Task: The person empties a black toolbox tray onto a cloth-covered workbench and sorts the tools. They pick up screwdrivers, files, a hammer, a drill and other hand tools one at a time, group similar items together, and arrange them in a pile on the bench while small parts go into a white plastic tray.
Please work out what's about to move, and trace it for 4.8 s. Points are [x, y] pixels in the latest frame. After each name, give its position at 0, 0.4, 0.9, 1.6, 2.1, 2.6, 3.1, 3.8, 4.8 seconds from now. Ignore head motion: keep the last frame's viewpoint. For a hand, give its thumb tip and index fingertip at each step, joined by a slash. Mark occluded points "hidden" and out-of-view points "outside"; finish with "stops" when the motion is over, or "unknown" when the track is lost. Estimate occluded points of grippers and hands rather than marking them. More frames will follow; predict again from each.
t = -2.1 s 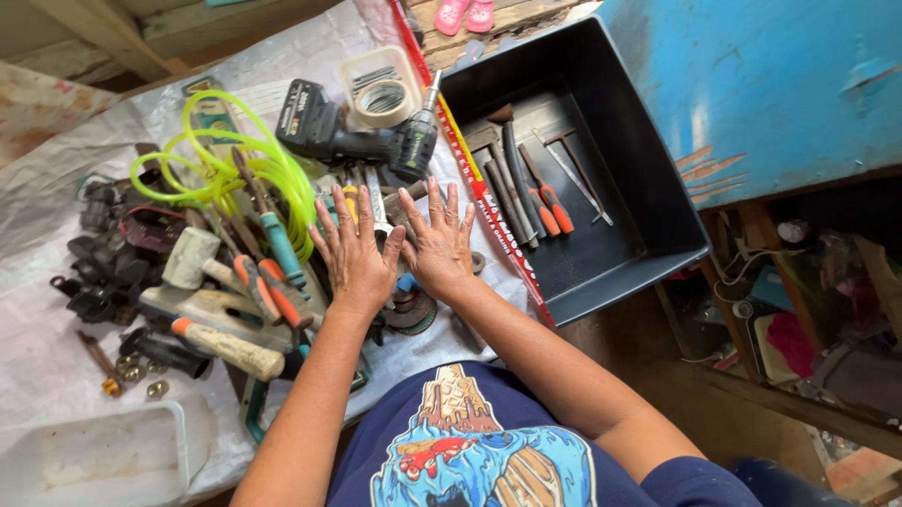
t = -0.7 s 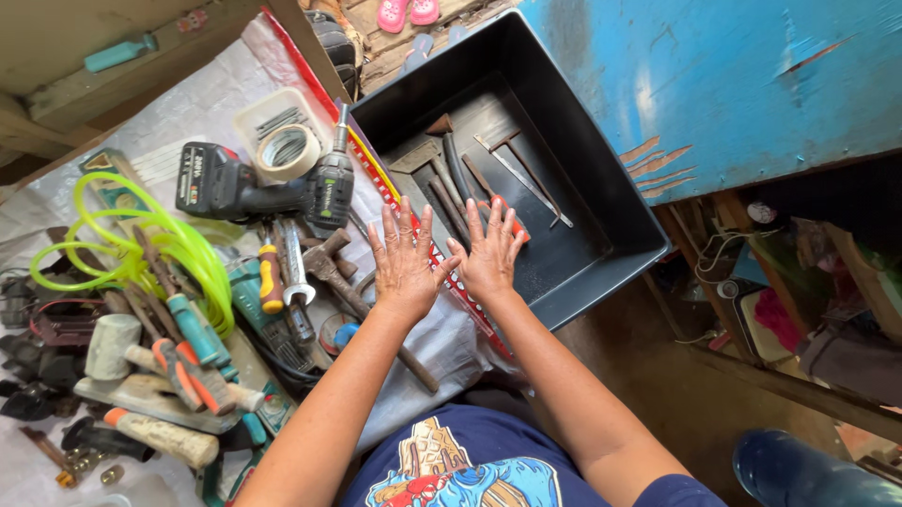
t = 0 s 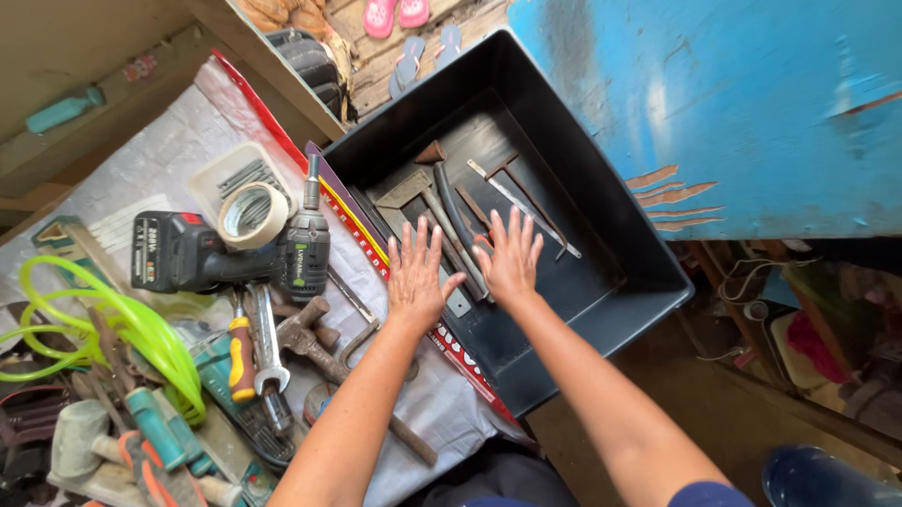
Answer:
rusty cone-shaped plumb bob: [431, 152] [431, 152] hidden hidden [482, 209] [461, 264] [363, 331] [365, 351] hidden
rusty T-shaped hooked rod: [534, 201] [534, 201] [534, 201] [527, 189] [530, 193] [499, 230] [430, 296] [433, 306] [407, 318]
left hand: [465, 276]/[435, 227] [462, 208]/[444, 166] [438, 158]/[422, 128] [472, 161]/[475, 152] [491, 211]/[477, 191] [471, 277]/[444, 256] [368, 353]/[334, 337] [368, 376]/[336, 357] [399, 323]/[372, 321]
right hand: [475, 251]/[495, 213] [492, 195]/[505, 167] [507, 199]/[518, 173] [529, 191]/[534, 180] [538, 194]/[536, 192] [498, 241]/[501, 236] [426, 311]/[430, 305] [423, 322]/[430, 317] [421, 336]/[424, 329]

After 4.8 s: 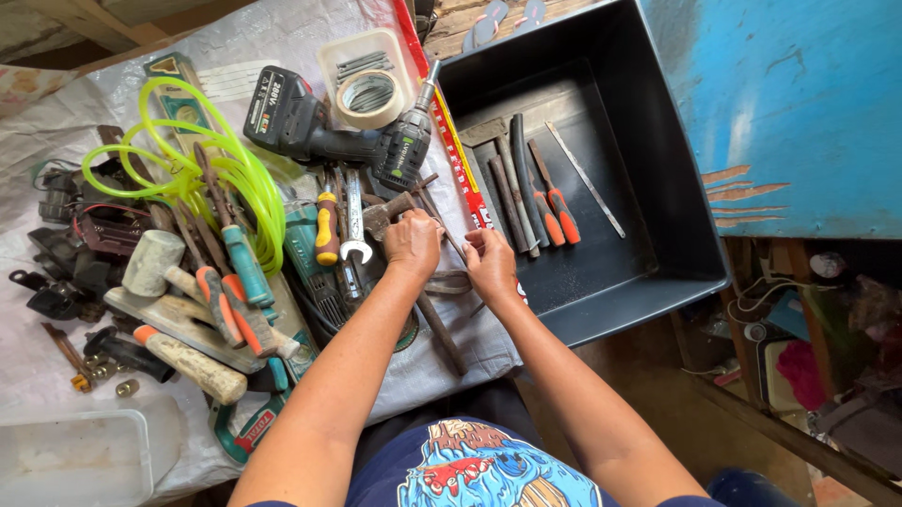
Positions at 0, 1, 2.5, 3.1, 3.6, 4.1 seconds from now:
left hand: [444, 230]/[420, 222] [404, 246]/[363, 206] [527, 244]/[508, 175] [548, 206]/[531, 155] [555, 202]/[537, 160] [552, 197]/[536, 182]
right hand: [466, 244]/[470, 239] [403, 252]/[415, 205] [538, 217]/[577, 186] [572, 208]/[594, 188] [552, 209]/[564, 197] [550, 208]/[546, 206]

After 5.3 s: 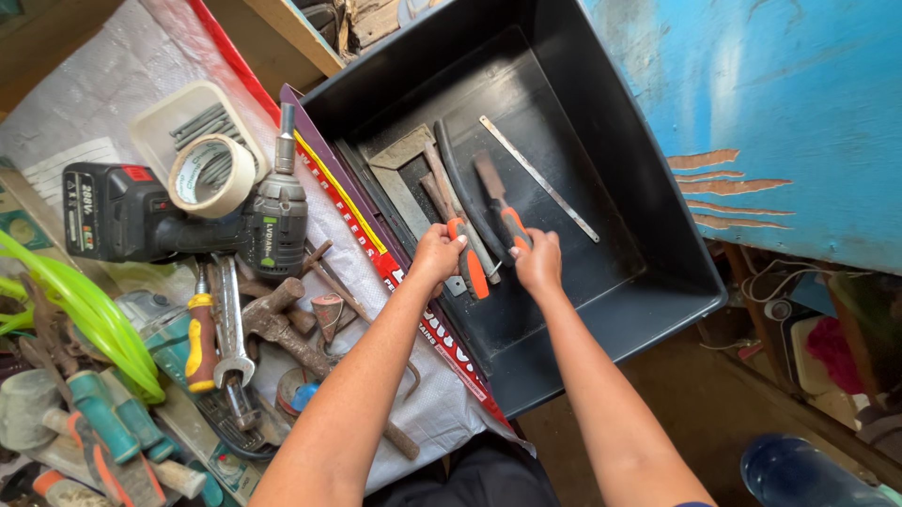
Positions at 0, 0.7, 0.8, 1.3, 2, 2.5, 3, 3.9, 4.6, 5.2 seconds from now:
narrow orange-handled file: [461, 239] [465, 262] [457, 270] [327, 348] [106, 436] [112, 403] [110, 377] [94, 411] stops
wide orange-handled file: [513, 223] [500, 241] [492, 249] [380, 301] [150, 383] [139, 373] [125, 392] [116, 415] stops
left hand: [464, 236]/[461, 233] [460, 264]/[464, 255] [449, 277]/[455, 268] [311, 367]/[319, 346] [74, 449]/[94, 431] [91, 408]/[103, 401] [110, 382]/[98, 369] [156, 368]/[91, 334] [400, 312]/[357, 258] [464, 270]/[437, 220]
right hand: [514, 248]/[526, 230] [494, 283]/[487, 270] [485, 293]/[476, 281] [364, 372]/[358, 350] [116, 457]/[127, 431] [88, 436]/[121, 409] [92, 474]/[94, 421] [177, 377]/[152, 328] [412, 291]/[438, 245] [491, 253]/[510, 223]

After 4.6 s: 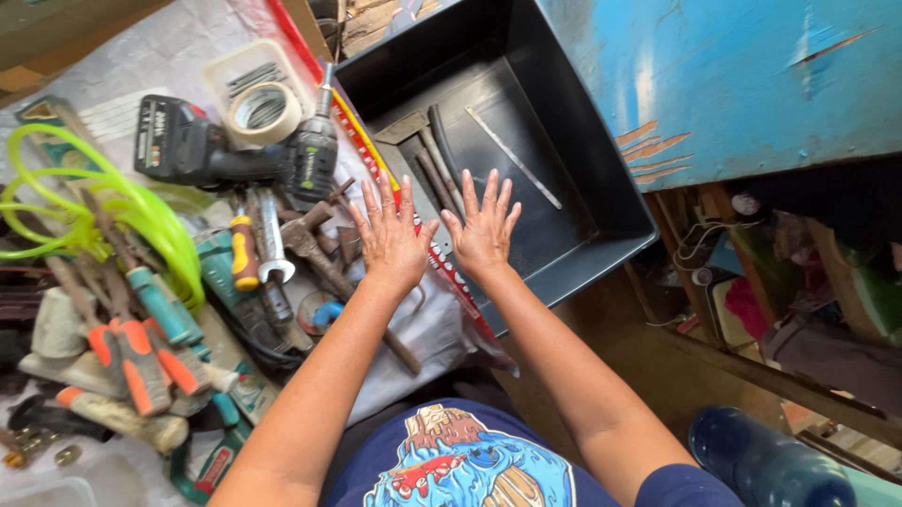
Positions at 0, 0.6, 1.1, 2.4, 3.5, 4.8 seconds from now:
dark grey rubber hose: [445, 158] [445, 158] [445, 158] [496, 135] [249, 222] [118, 329]
thin silver hacksaw blade: [513, 158] [513, 158] [513, 158] [516, 125] [304, 191] [138, 295]
left hand: [438, 224]/[404, 177] [479, 207]/[459, 163] [487, 189]/[475, 173] [510, 163]/[500, 176] [302, 261]/[283, 275] [171, 328]/[157, 346]
right hand: [443, 215]/[467, 173] [498, 198]/[513, 172] [524, 173]/[529, 158] [530, 163]/[530, 166] [369, 247]/[370, 245] [191, 323]/[193, 310]

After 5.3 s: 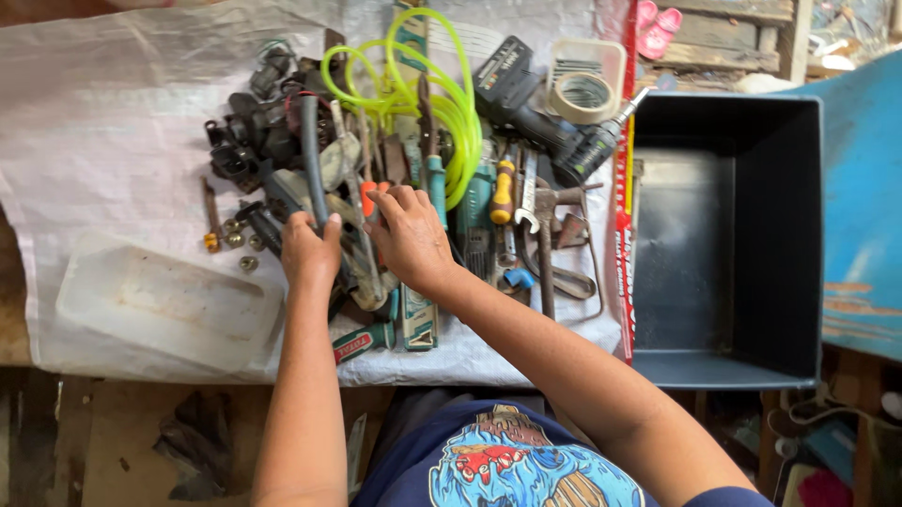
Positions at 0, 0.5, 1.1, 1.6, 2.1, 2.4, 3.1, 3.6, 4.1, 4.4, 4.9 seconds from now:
dark grey rubber hose: [318, 200] [293, 231] stops
dark rusty metal chisel: [613, 243] [613, 243] [613, 243] [613, 243] [613, 243] [613, 243] [601, 246] [595, 246] [607, 252] [641, 241] [623, 247]
light grey metal rod: [625, 239] [625, 239] [625, 239] [625, 239] [625, 239] [625, 239] [609, 240] [601, 239] [623, 246] [662, 236] [644, 234]
left hand: [337, 216]/[312, 219] [384, 195]/[336, 164] [506, 194]/[481, 144] [605, 224]/[597, 170] [650, 242]/[653, 189] [666, 250]/[668, 204] [608, 239]/[589, 236] [603, 244]/[589, 245] [610, 248]/[603, 245] [645, 237]/[637, 231] [628, 237]/[621, 232]
right hand: [368, 229]/[372, 194] [428, 220]/[441, 172] [504, 202]/[529, 161] [588, 222]/[623, 184] [665, 247]/[701, 223] [667, 254]/[704, 232] [616, 261]/[624, 258] [600, 264]/[608, 262] [618, 264]/[623, 259] [652, 257]/[657, 247] [639, 263]/[640, 249]

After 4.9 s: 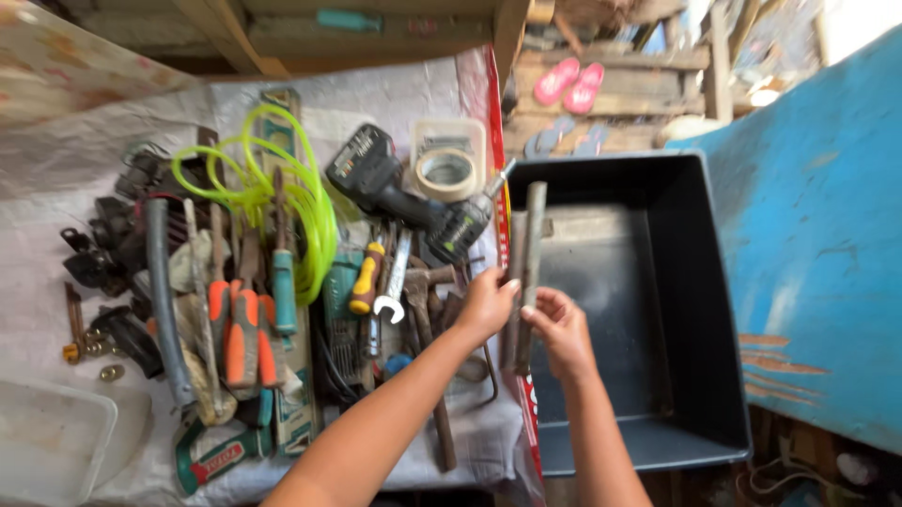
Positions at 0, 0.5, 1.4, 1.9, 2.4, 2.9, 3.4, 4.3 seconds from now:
dark rusty metal chisel: [513, 293] [377, 302] [216, 317] [137, 341] [120, 334] [135, 325] [143, 329] [169, 321]
light grey metal rod: [530, 277] [414, 287] [254, 313] [174, 328] [187, 306] [172, 304] [170, 313] [163, 316]
left hand: [514, 282]/[511, 277] [377, 288]/[380, 287] [207, 308]/[217, 304] [122, 328]/[140, 319] [106, 322]/[121, 319] [129, 309]/[133, 312] [143, 312]/[130, 315] [168, 309]/[148, 303]
right hand: [525, 310]/[529, 294] [406, 320]/[413, 301] [253, 347]/[264, 324] [175, 352]/[186, 330] [178, 333]/[199, 297] [158, 329]/[185, 294] [158, 346]/[186, 296] [170, 347]/[179, 316]

